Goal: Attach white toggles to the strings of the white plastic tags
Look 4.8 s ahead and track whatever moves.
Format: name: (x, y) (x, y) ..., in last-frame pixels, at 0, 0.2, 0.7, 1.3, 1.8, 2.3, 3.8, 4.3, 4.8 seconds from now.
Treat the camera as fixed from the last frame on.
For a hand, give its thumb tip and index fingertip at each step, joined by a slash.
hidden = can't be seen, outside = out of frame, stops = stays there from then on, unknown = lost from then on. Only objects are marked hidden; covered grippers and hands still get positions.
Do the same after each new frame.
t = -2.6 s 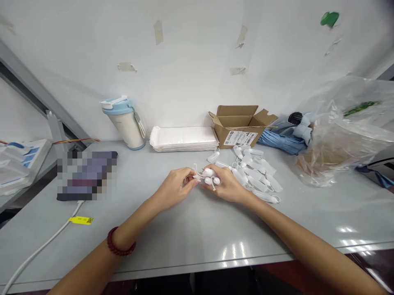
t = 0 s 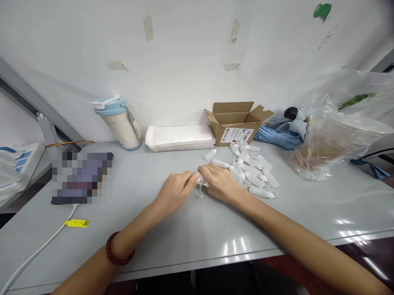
bunch of small white plastic bottles: (201, 179) (200, 176) (203, 176) (201, 176) (202, 178) (204, 178) (202, 178) (202, 177) (210, 166)
handful of small white caps: hidden hidden hidden hidden hidden hidden (188, 195) (190, 196) (180, 188)
left hand: (196, 175)/(190, 190) (202, 179)/(192, 187) (202, 181)/(199, 184) (201, 187)/(203, 182) (199, 183)/(196, 189) (204, 190)/(201, 193) (203, 178)/(201, 193) (203, 180)/(198, 194) (191, 173)/(192, 181)
right hand: (209, 177)/(201, 176) (209, 175)/(202, 174) (208, 181)/(200, 172) (206, 185)/(198, 172) (209, 183)/(201, 173) (210, 183)/(203, 172) (210, 178)/(202, 171) (209, 174)/(202, 170) (203, 175)/(205, 165)

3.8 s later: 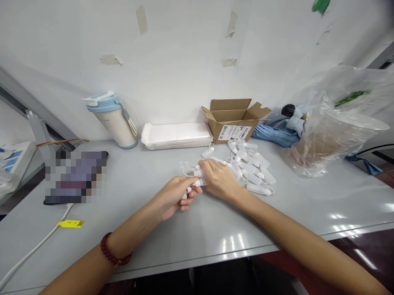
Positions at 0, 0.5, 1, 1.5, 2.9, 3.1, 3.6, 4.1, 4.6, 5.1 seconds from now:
bunch of small white plastic bottles: (199, 175) (200, 175) (208, 164) (203, 172) (201, 175) (199, 176) (200, 176) (203, 172) (199, 176) (198, 178)
handful of small white caps: (186, 193) (187, 194) (178, 186) (182, 183) (178, 180) (178, 181) (176, 184) (175, 187) (170, 172) (178, 180)
bunch of thin white strings: hidden hidden (196, 155) hidden hidden hidden hidden (195, 182) (192, 188) (193, 193)
left hand: (200, 176)/(199, 190) (200, 178)/(196, 192) (189, 171)/(189, 179) (198, 180)/(199, 172) (196, 178)/(194, 180) (192, 174)/(184, 189) (196, 174)/(191, 188) (191, 174)/(186, 180) (190, 172)/(188, 173) (190, 176)/(193, 171)
right hand: (208, 176)/(200, 169) (207, 172)/(200, 168) (201, 172)/(203, 163) (196, 186)/(197, 170) (203, 180)/(200, 173) (204, 180)/(199, 173) (209, 178)/(199, 172) (213, 172)/(199, 166) (208, 174)/(192, 161) (207, 176)/(191, 165)

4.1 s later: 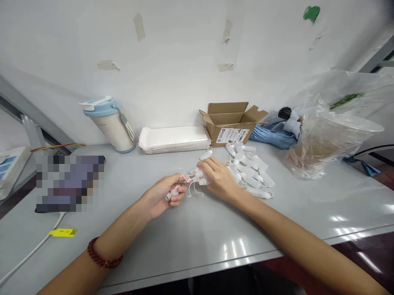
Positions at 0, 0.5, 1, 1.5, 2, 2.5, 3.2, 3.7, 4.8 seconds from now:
bunch of small white plastic bottles: (201, 176) (197, 180) (195, 182) (196, 183) (196, 183) (192, 184) (195, 181) (198, 177) (200, 173)
handful of small white caps: (172, 193) (167, 177) (176, 185) (173, 181) (175, 185) hidden hidden hidden (154, 157)
bunch of thin white strings: (193, 186) (190, 193) (191, 198) (191, 197) (188, 196) (183, 194) (184, 191) (187, 187) (186, 174)
left hand: (189, 178)/(184, 184) (187, 177)/(186, 177) (187, 180)/(190, 175) (187, 179)/(187, 177) (189, 178)/(186, 186) (187, 179)/(177, 188) (191, 172)/(182, 188) (193, 174)/(187, 184) (162, 155)/(162, 154)
right hand: (211, 176)/(197, 170) (206, 178)/(190, 165) (205, 180)/(189, 169) (201, 184)/(189, 173) (199, 184)/(195, 180) (200, 185)/(195, 182) (203, 180)/(198, 178) (208, 179)/(199, 174) (204, 177)/(198, 170)

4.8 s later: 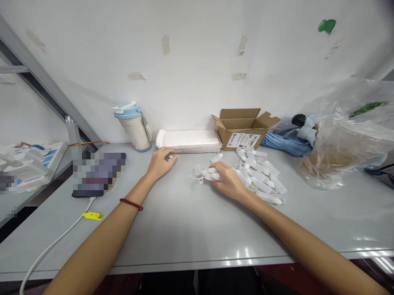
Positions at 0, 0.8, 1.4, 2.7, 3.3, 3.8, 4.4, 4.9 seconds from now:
bunch of small white plastic bottles: (211, 174) (212, 174) (209, 178) (214, 169) (225, 158) (238, 150) (241, 148) (231, 156)
bunch of thin white strings: (198, 175) (199, 177) (201, 182) (203, 168) (195, 155) stops
left hand: (176, 155)/(176, 155) (172, 157)/(164, 150) (203, 186)/(197, 196) (208, 171)/(200, 185) (195, 156)/(191, 161) (193, 158)/(191, 154) (237, 178)/(234, 168) (237, 181)/(240, 174)
right hand: (214, 178)/(209, 171) (215, 176)/(210, 169) (215, 176)/(207, 173) (222, 173)/(214, 166) (230, 162)/(226, 152) (241, 155)/(237, 146) (240, 154)/(240, 148) (231, 160)/(233, 151)

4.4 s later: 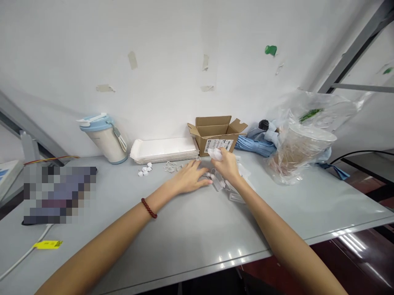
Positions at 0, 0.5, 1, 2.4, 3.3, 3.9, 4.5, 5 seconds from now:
bunch of small white plastic bottles: (215, 153) (207, 161) (201, 164) stops
bunch of small white plastic bottles: hidden hidden (203, 175) (198, 174) (173, 178) (176, 179) (186, 184) (186, 190)
left hand: (211, 183)/(209, 173) (211, 186)/(215, 179) (207, 179)/(202, 173) (190, 173)/(194, 172) (184, 182)/(180, 185) (184, 177)/(188, 178) (197, 190)/(183, 172) unknown
right hand: (215, 159)/(215, 153) (208, 165)/(210, 156) (209, 155)/(212, 160) (234, 165)/(228, 165) (228, 179)/(231, 179) (192, 172)/(193, 175) (180, 202)/(183, 182) (180, 205)/(181, 188)

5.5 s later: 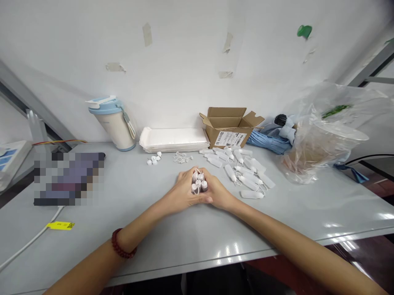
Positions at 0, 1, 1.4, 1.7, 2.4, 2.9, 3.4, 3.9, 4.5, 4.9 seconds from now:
left hand: (213, 199)/(203, 167) (195, 181)/(189, 191) (199, 183)/(198, 187) (195, 181)/(196, 188) (201, 184)/(200, 191) (199, 178)/(197, 178) (194, 185)/(190, 190) (199, 181)/(197, 184) (193, 187)/(189, 191) (201, 186)/(201, 183)
right hand: (191, 195)/(194, 177) (203, 181)/(201, 174) (202, 181)/(199, 176) (204, 182)/(198, 177) (202, 180)/(200, 175) (203, 182)/(198, 176) (202, 184)/(196, 180) (201, 182)/(197, 180) (200, 182)/(195, 181) (203, 180)/(200, 175)

